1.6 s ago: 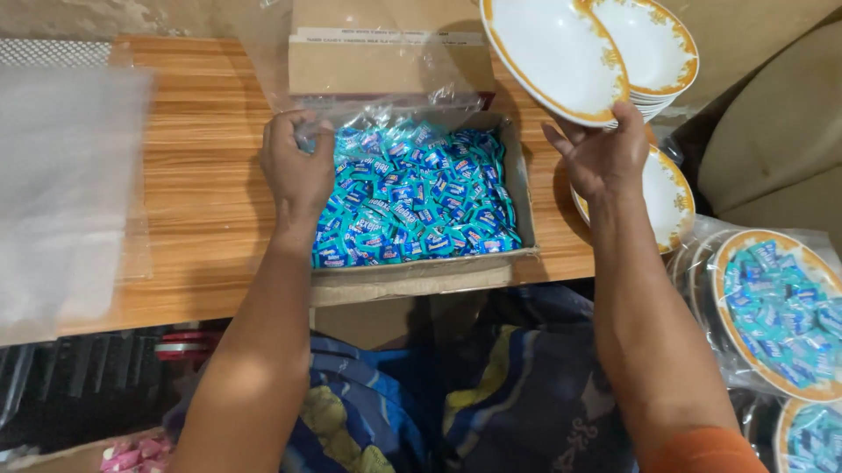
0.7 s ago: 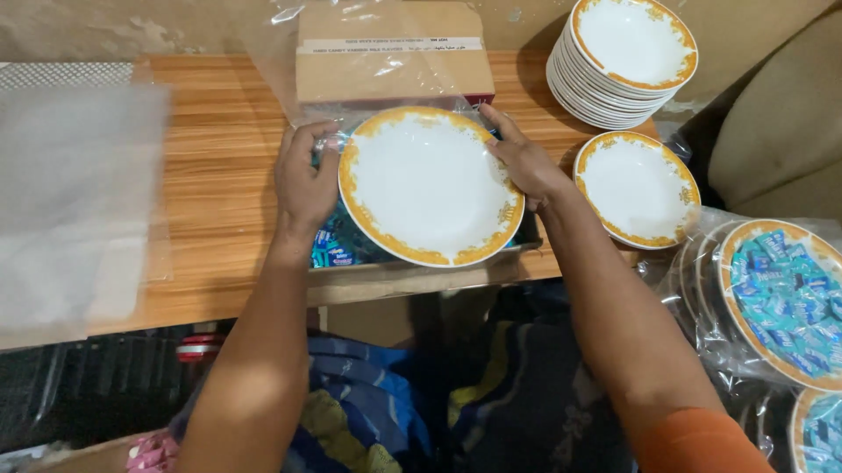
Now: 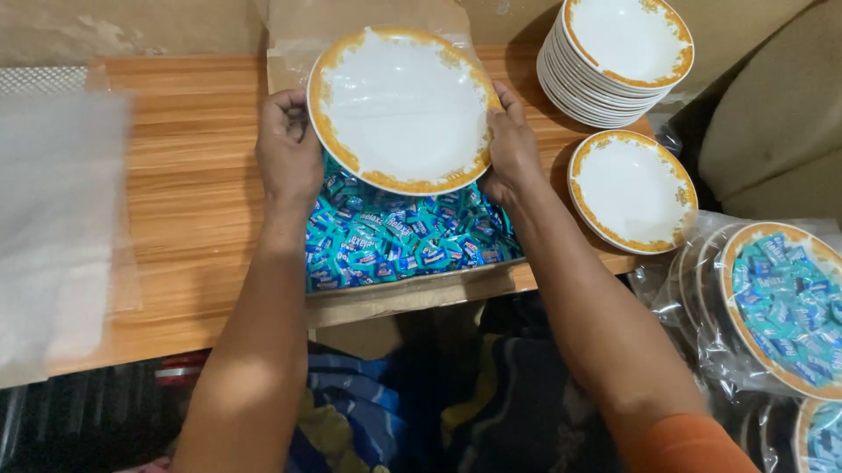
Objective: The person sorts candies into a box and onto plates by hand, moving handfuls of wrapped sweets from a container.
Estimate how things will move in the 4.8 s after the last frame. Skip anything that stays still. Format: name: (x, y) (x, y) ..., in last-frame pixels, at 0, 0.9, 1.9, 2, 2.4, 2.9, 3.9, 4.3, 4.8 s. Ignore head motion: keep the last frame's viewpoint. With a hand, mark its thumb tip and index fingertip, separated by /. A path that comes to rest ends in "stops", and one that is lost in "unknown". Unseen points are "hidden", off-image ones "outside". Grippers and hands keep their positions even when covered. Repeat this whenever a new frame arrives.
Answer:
white plate with gold rim: (404, 112) (382, 67) (387, 74) stops
blue-teal wrapped candy: hidden hidden hidden hidden (340, 178) (348, 145) (369, 85) stops
blue-teal wrapped candy: hidden hidden hidden hidden (424, 184) (435, 145) (396, 83) stops
left hand: (322, 108)/(307, 97) (327, 120)/(289, 83) (346, 205)/(351, 203) (344, 198)/(346, 196) (334, 163)/(340, 168) (322, 144)/(332, 141) (365, 219)/(370, 194) (367, 221)/(372, 207) (343, 168)/(342, 155)
right hand: (492, 112)/(489, 84) (445, 117)/(482, 76) (422, 231)/(410, 203) (421, 228)/(410, 213) (436, 182)/(424, 181) (446, 142)/(452, 144) (467, 187)/(450, 161) (443, 213)/(431, 197) (444, 165)/(450, 146)

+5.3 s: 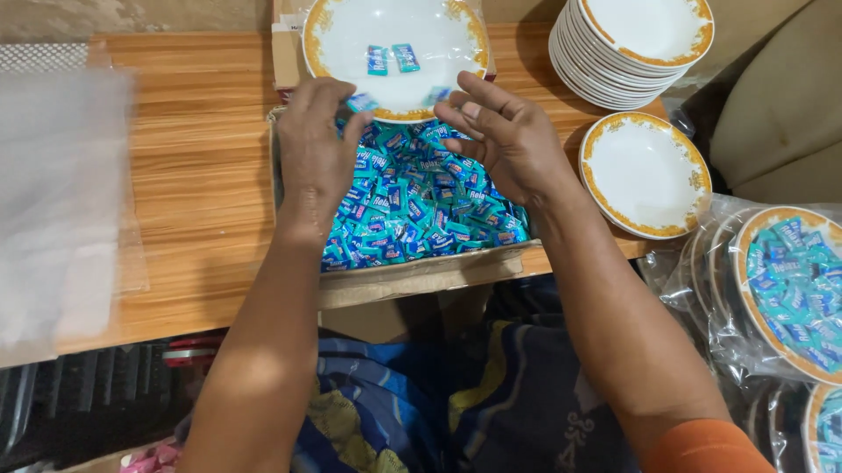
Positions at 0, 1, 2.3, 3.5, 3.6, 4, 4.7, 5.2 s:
blue-teal wrapped candy: (360, 102) (402, 78) (402, 78) (402, 78) (402, 78) (402, 78) hidden hidden
blue-teal wrapped candy: (438, 96) (424, 65) stops
blue-teal wrapped candy: hidden hidden hidden (374, 136) (375, 127) (374, 92) (379, 87) (379, 87)
blue-teal wrapped candy: hidden hidden hidden (460, 127) (465, 104) (456, 93) (407, 88) (407, 88)
left hand: (369, 112)/(353, 89) (377, 190)/(388, 186) (347, 120)/(351, 126) (361, 142)/(359, 142) (359, 127)/(361, 125) (376, 114)/(365, 79) (360, 198)/(364, 181) (368, 190)/(374, 189)
right hand: (468, 108)/(463, 81) (448, 198)/(434, 181) (474, 120)/(465, 121) (471, 124)/(474, 128) (478, 101)/(482, 102) (463, 100)/(470, 74) (461, 187)/(450, 156) (459, 169)/(448, 168)

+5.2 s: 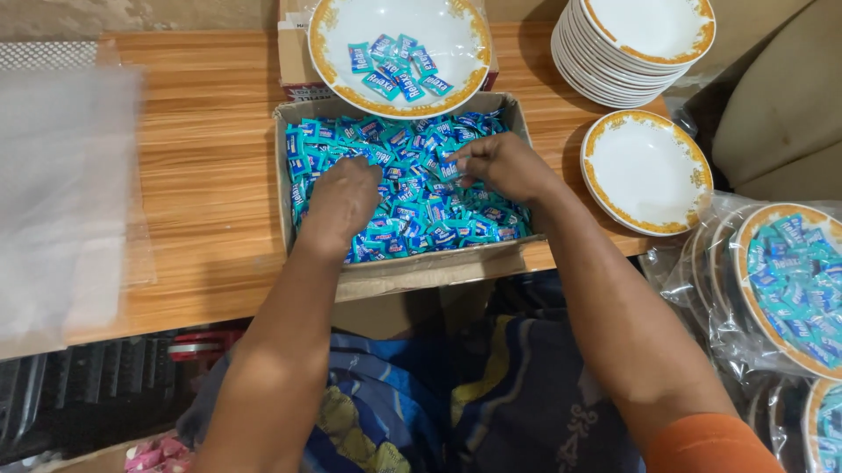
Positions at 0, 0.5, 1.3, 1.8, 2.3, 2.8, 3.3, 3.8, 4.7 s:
blue-teal wrapped candy: hidden (376, 139) (382, 91) (382, 91) (382, 91) (382, 91) hidden hidden hidden
blue-teal wrapped candy: (450, 168) (460, 119) (430, 87) (430, 87) (430, 87) (430, 87) hidden hidden hidden
blue-teal wrapped candy: hidden hidden hidden hidden (363, 170) (385, 108) (382, 93) stops
blue-teal wrapped candy: hidden hidden hidden hidden (458, 145) (452, 98) (416, 90) stops
left hand: (369, 186)/(375, 185) (369, 145)/(364, 137) (363, 160)/(371, 163) (368, 214)/(373, 196) (349, 168)/(358, 154) (373, 106)/(377, 105) (368, 146)/(373, 145) (388, 205)/(386, 183) (354, 121)/(351, 118)
right hand: (459, 165)/(448, 164) (475, 115)/(472, 111) (472, 146)/(464, 145) (452, 189)/(450, 174) (471, 146)/(470, 129) (462, 109)/(466, 100) (477, 127)/(466, 124) (454, 186)/(446, 160) (467, 119)/(472, 116)

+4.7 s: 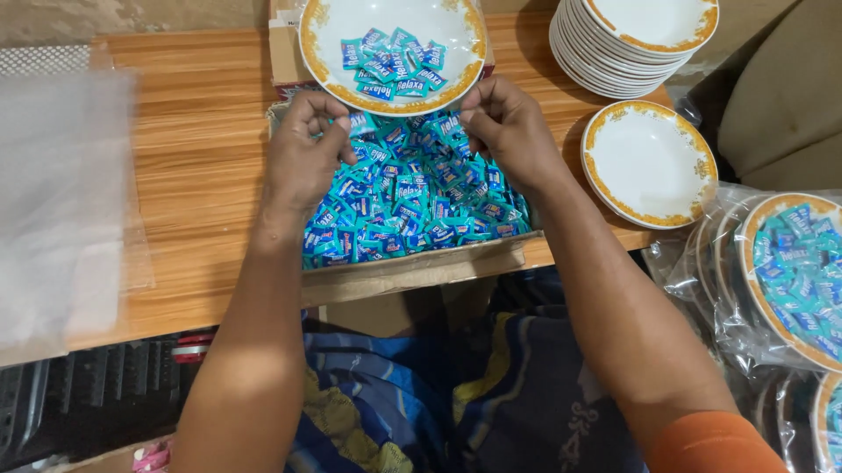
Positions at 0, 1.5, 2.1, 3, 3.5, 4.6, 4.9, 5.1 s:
blue-teal wrapped candy: (359, 125) (363, 84) (363, 84) hidden hidden hidden hidden hidden
blue-teal wrapped candy: (451, 122) (437, 66) (437, 66) (437, 66) (437, 66) (437, 66) hidden hidden
blue-teal wrapped candy: hidden hidden (372, 131) (384, 86) stops
blue-teal wrapped candy: hidden (445, 170) (448, 113) (416, 75) (416, 75) (416, 75) hidden hidden
blue-teal wrapped candy: hidden hidden hidden hidden hidden (442, 95) (436, 72) (436, 72)
left hand: (347, 120)/(344, 117) (343, 180)/(354, 182) (353, 129)/(365, 126) (348, 174)/(358, 175) (362, 209)/(366, 192) (347, 108)/(350, 88) (366, 122)/(360, 108) (354, 140)/(353, 141)
right hand: (462, 115)/(467, 112) (452, 178)/(448, 168) (459, 115)/(463, 111) (455, 161)/(449, 156) (421, 198)/(419, 188) (456, 104)/(455, 97) (463, 106)/(458, 100) (464, 132)/(456, 129)

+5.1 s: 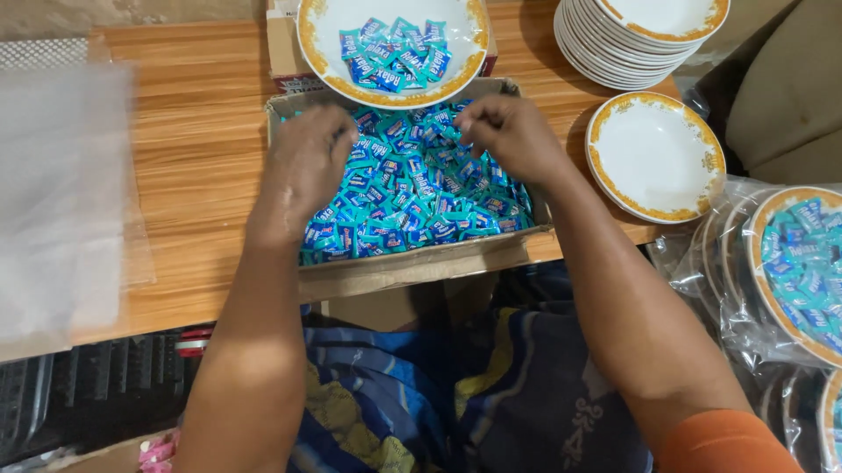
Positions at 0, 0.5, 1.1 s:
left hand: (354, 134)/(353, 134) (365, 200)/(361, 177) (351, 156)/(353, 153)
right hand: (466, 125)/(458, 122) (425, 192)/(420, 171) (458, 145)/(458, 128)

